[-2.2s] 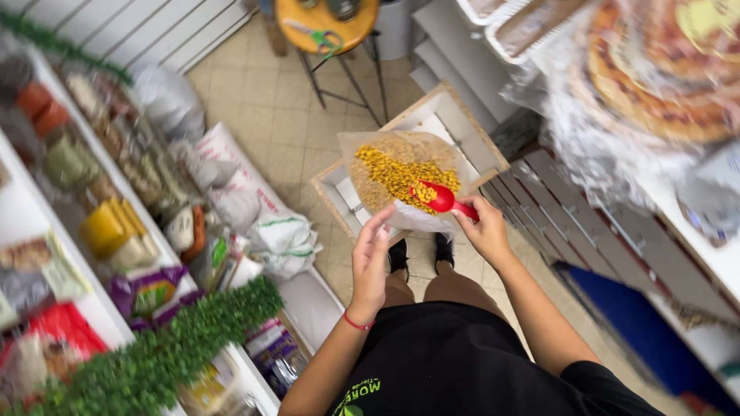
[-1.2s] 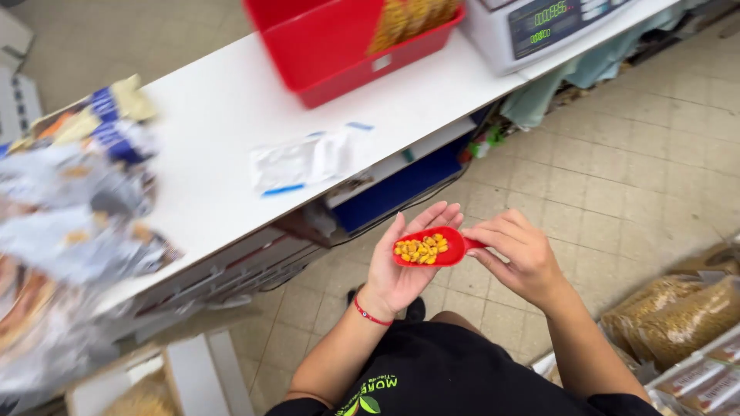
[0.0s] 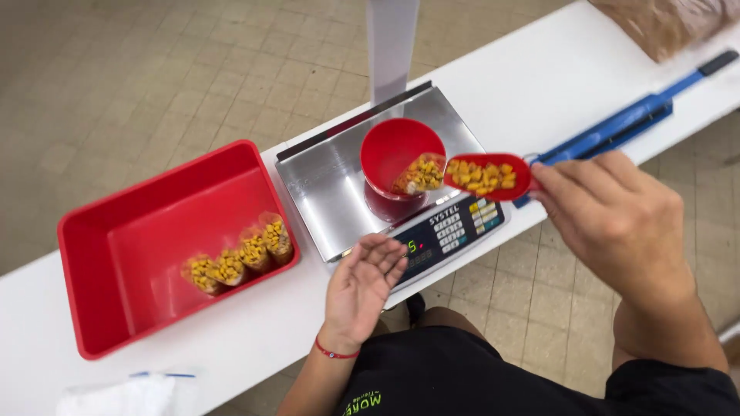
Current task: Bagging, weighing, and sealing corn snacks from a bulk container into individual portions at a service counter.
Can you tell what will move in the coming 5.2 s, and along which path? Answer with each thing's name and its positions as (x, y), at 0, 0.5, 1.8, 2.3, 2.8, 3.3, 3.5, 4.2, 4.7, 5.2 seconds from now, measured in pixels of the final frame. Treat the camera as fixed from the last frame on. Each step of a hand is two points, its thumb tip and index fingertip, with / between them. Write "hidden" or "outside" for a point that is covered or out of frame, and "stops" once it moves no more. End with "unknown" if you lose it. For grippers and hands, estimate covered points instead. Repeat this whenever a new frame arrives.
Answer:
red plastic scoop: (493, 177) (478, 168) hidden (562, 152) (533, 150) (479, 214) (412, 271) (297, 353) (284, 332) (273, 325)
small clear bag of corn snacks: (421, 176) (421, 176) (421, 176) (421, 176) (437, 167) (239, 187) (145, 264) (192, 276) stops
left hand: (360, 249)/(383, 245) (342, 247)/(359, 242) (295, 260)/(307, 251) (448, 222)/(414, 148) (449, 149)/(440, 157) (176, 199)/(158, 216) (116, 246)/(106, 266) (147, 289)/(128, 263) (162, 378)/(131, 373) (189, 394)/(162, 393)
right hand: (529, 185)/(537, 173) (516, 162)/(523, 156) unknown

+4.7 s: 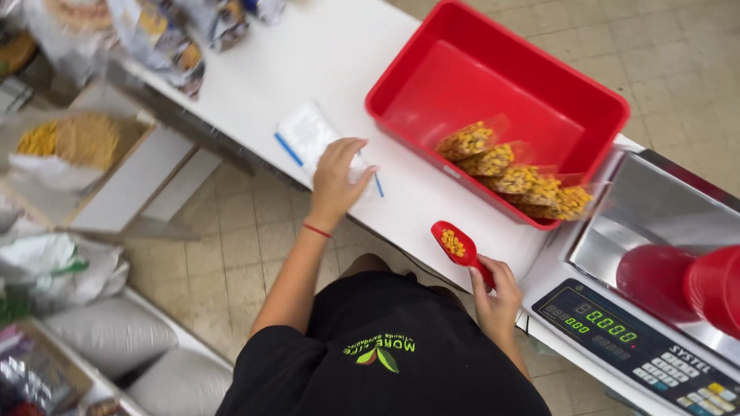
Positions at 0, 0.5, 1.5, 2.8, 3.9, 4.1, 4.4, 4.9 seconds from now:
red plastic scoop: (457, 245) (447, 228) (383, 160) (368, 199) (372, 185) (349, 186) (316, 193) (210, 211)
small clear plastic bag: hidden hidden (346, 173) (338, 206) (324, 182) (310, 195) (293, 207) (173, 210)
left hand: (373, 169)/(368, 144) (347, 189)/(340, 169) (341, 155)/(347, 174) (356, 216)/(364, 198) (314, 195)/(313, 195) (302, 201)/(299, 202) (286, 215)/(284, 214) (197, 228)/(198, 226)
right hand: (473, 268)/(477, 258) (463, 249)/(468, 239) (377, 195)/(394, 177) (377, 216)/(377, 214) (396, 211)/(398, 188) (379, 201)/(379, 181) (347, 198)/(348, 184) (223, 203)/(226, 203)

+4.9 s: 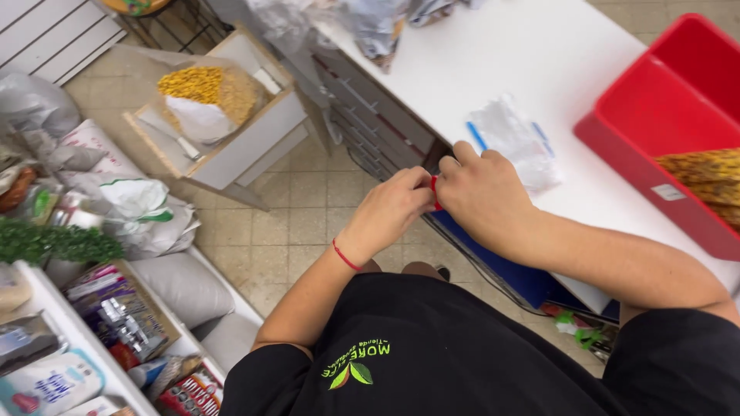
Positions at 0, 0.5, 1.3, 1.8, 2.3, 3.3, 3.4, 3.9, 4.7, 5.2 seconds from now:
red plastic scoop: (435, 192) (327, 135) (222, 81) (213, 62) (219, 57) (218, 107) (217, 102) (213, 94) (230, 115) (130, 63)
small clear plastic bag: (409, 184) (287, 165) (244, 130) (212, 93) (135, 100) (161, 118) (158, 116) (147, 107) (122, 87) (119, 67)
left hand: (436, 207)/(428, 205) (287, 181)/(286, 182) (244, 123)/(246, 122) (232, 101)/(217, 81) (144, 95)/(140, 96) (173, 127)/(176, 112) (172, 120)/(171, 110) (150, 113)/(143, 110) (121, 77)/(124, 78) (137, 83)/(136, 81)
right hand: (454, 186)/(455, 187) (339, 158)/(346, 136) (189, 78)/(197, 77) (182, 56)/(193, 54) (232, 61)/(242, 66) (213, 109)/(218, 104) (213, 106)/(216, 100) (219, 95)/(220, 86) (233, 123)/(236, 119) (111, 40)/(117, 32)

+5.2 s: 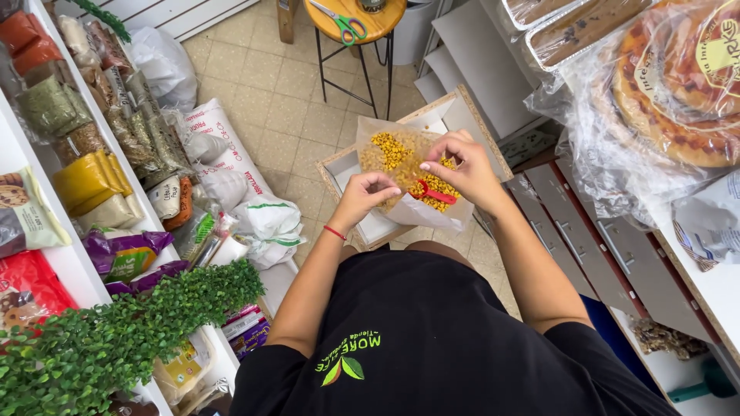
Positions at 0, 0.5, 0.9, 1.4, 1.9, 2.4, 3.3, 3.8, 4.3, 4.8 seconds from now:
red plastic scoop: (428, 190) (428, 190) (428, 190) (416, 186) (418, 176) (455, 185) (455, 191) (462, 188) stops
small clear plastic bag: (401, 181) (397, 193) (394, 196) (361, 199) (360, 190) (382, 189) (390, 194) stops
left hand: (402, 192)/(398, 187) (399, 212)/(397, 206) (404, 200)/(405, 200) (373, 192)/(366, 186) (367, 193)/(358, 188) (378, 192)/(375, 185) (384, 191)/(382, 188) stops
right hand: (421, 168)/(429, 159) (418, 173)/(414, 166) (420, 176)/(404, 164) (431, 192)/(429, 188) (431, 187)/(434, 182) (474, 199)/(476, 189) (480, 205)/(479, 193) (486, 204)/(486, 192) stops

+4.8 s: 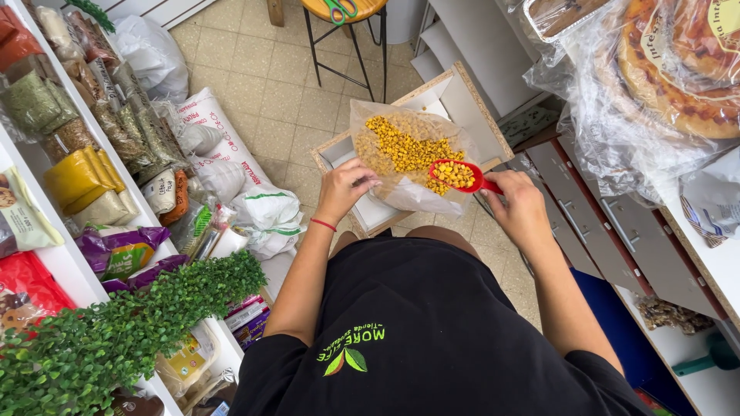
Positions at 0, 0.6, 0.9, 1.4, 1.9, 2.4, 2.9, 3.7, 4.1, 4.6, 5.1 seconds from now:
red plastic scoop: (458, 176) (470, 173) (477, 173) (444, 183) (404, 162) (400, 156) (410, 145) (444, 152) (418, 162) (394, 161) (428, 164)
small clear plastic bag: (385, 184) (386, 186) (400, 172) (395, 192) (388, 172) (403, 170) (397, 161) (370, 162) (356, 173) (343, 180) (352, 176)
left hand: (376, 183)/(376, 180) (386, 177)/(389, 180) (395, 179)/(388, 174) (403, 182)/(402, 177) (410, 180)/(396, 150) (425, 186)/(415, 158) (400, 170)/(394, 155) (387, 183)/(375, 160) (373, 183)/(359, 165) (360, 188)/(346, 176) (361, 184)/(351, 173)
right hand: (482, 192)/(482, 179) (494, 189)/(495, 177) (502, 190)/(504, 178) (471, 186)/(470, 176) (438, 140)/(441, 103) (388, 154)/(393, 150) (396, 141)/(394, 136) (453, 145)/(456, 138) (438, 164)/(436, 161) (395, 166)/(396, 156) (448, 173)/(449, 163)

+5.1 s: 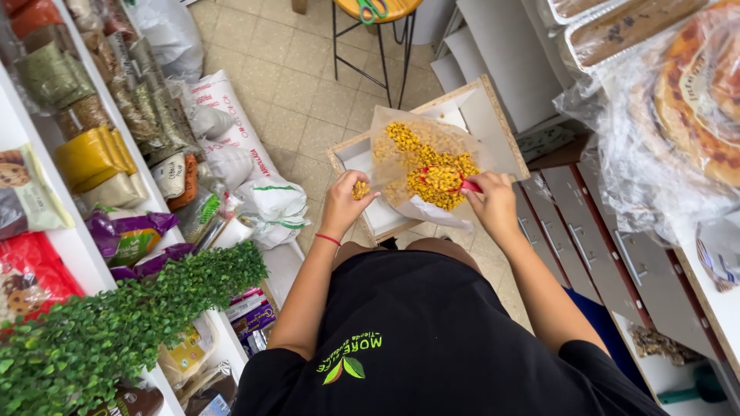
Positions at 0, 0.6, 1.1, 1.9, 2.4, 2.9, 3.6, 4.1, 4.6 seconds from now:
red plastic scoop: (444, 180) (466, 177) (454, 184) (477, 188) (463, 200) (433, 191) (473, 183) (419, 173) (442, 177)
small clear plastic bag: (368, 186) (384, 183) (383, 185) (394, 197) (401, 203) (418, 188) (411, 180) (374, 187) (386, 182)
left hand: (376, 195)/(367, 182) (383, 194)/(377, 179) (381, 195)/(376, 182) (398, 218)/(396, 201) (408, 223)/(407, 202) (435, 208)/(424, 180) (421, 203)/(410, 165) (396, 196)/(385, 172) (403, 198)/(391, 172)
right hand: (463, 192)/(466, 181) (490, 188)/(493, 177) (479, 193)/(481, 181) (502, 197)/(505, 185) (486, 208)/(487, 196) (452, 193)/(453, 186) (499, 181)/(493, 185) (421, 183)/(426, 179) (456, 186)/(459, 177)

